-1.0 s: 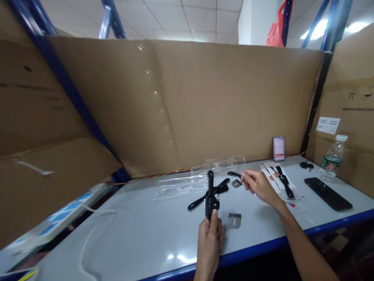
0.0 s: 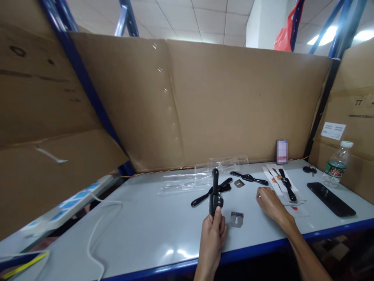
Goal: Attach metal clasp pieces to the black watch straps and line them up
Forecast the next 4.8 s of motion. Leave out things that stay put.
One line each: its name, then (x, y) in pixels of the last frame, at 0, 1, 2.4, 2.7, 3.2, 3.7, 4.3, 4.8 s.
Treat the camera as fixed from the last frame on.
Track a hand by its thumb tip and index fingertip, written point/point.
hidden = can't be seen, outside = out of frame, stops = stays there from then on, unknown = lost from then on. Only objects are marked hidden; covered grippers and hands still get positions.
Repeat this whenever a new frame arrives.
small silver screw: (258, 196) (220, 201) hidden (217, 195) (218, 195) stops
left hand: (223, 205)/(217, 226) (225, 204)/(220, 223) (224, 204)/(226, 221) stops
right hand: (263, 197)/(258, 199) (221, 200)/(221, 206) (215, 193)/(219, 202) (215, 188)/(221, 201) (215, 193)/(221, 204) (217, 191)/(222, 202) (217, 198)/(222, 202) (218, 201)/(218, 198)

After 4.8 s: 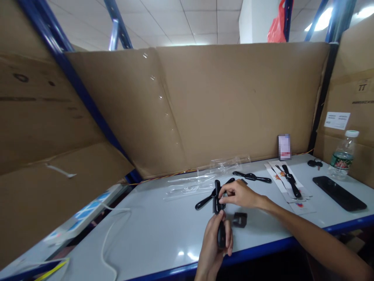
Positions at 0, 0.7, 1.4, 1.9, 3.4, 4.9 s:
left hand: (226, 209)/(228, 222) (226, 210)/(228, 222) (226, 210)/(229, 222) (227, 210)/(229, 223) (223, 207)/(228, 219) (225, 215)/(227, 211)
right hand: (219, 202)/(220, 200) (222, 203)/(220, 201) (220, 204)/(223, 200) (218, 201)/(223, 199) (222, 199)/(232, 206) (220, 206)/(226, 213)

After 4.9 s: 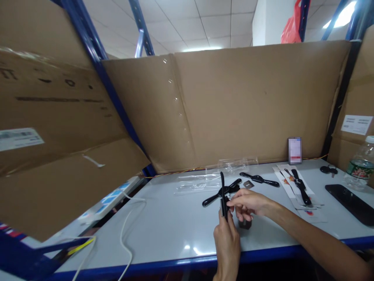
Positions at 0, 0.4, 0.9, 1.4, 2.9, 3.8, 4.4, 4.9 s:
left hand: (231, 215)/(233, 211) (232, 211)/(233, 221) (232, 211)/(234, 218) (231, 212)/(233, 217) (230, 211)/(230, 222) (232, 211)/(235, 213) stops
right hand: (225, 205)/(232, 213) (230, 208)/(235, 212) (234, 202)/(227, 208) (230, 201)/(225, 202) (230, 205)/(225, 204) (228, 201)/(229, 203) stops

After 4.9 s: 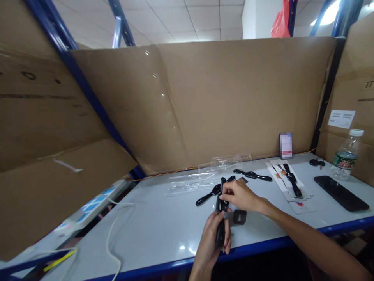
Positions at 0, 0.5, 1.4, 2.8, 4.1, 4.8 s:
right hand: (221, 197)/(224, 201) (222, 198)/(227, 202) (219, 199)/(228, 210) (226, 207)/(224, 195) (223, 205)/(222, 195) (222, 205)/(221, 195)

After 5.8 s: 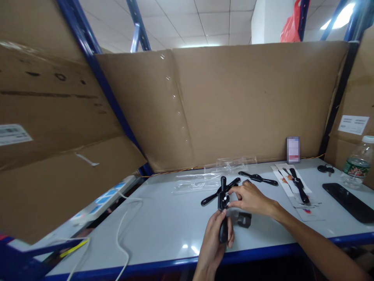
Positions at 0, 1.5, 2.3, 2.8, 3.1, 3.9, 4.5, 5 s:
right hand: (228, 205)/(227, 196) (230, 199)/(228, 205) (228, 199)/(233, 209) (229, 198)/(230, 198) (229, 194)/(230, 198) (224, 207)/(225, 194) (224, 207)/(225, 195) (223, 203)/(226, 194)

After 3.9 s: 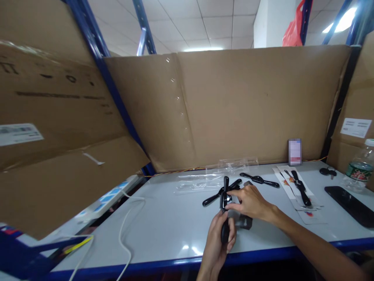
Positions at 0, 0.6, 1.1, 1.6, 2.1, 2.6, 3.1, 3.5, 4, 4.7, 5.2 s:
black two-handled strap piece with clasp fitted: (226, 203) (224, 203) (229, 203) (229, 203) (233, 201) (269, 185) (288, 177) (288, 180) stops
black two-handled strap piece with open slot: (258, 180) (258, 180) (258, 180) (258, 180) (258, 180) (258, 180) (258, 180) (258, 180) (262, 180) (257, 202) (240, 207)
left hand: (229, 210)/(229, 221) (231, 209)/(231, 217) (232, 211)/(231, 219) (234, 212)/(234, 217) (235, 212)/(235, 227) unknown
right hand: (226, 208)/(226, 194) (225, 207)/(226, 196) (225, 203)/(227, 195) (229, 199)/(233, 200) (225, 194)/(229, 203) unknown

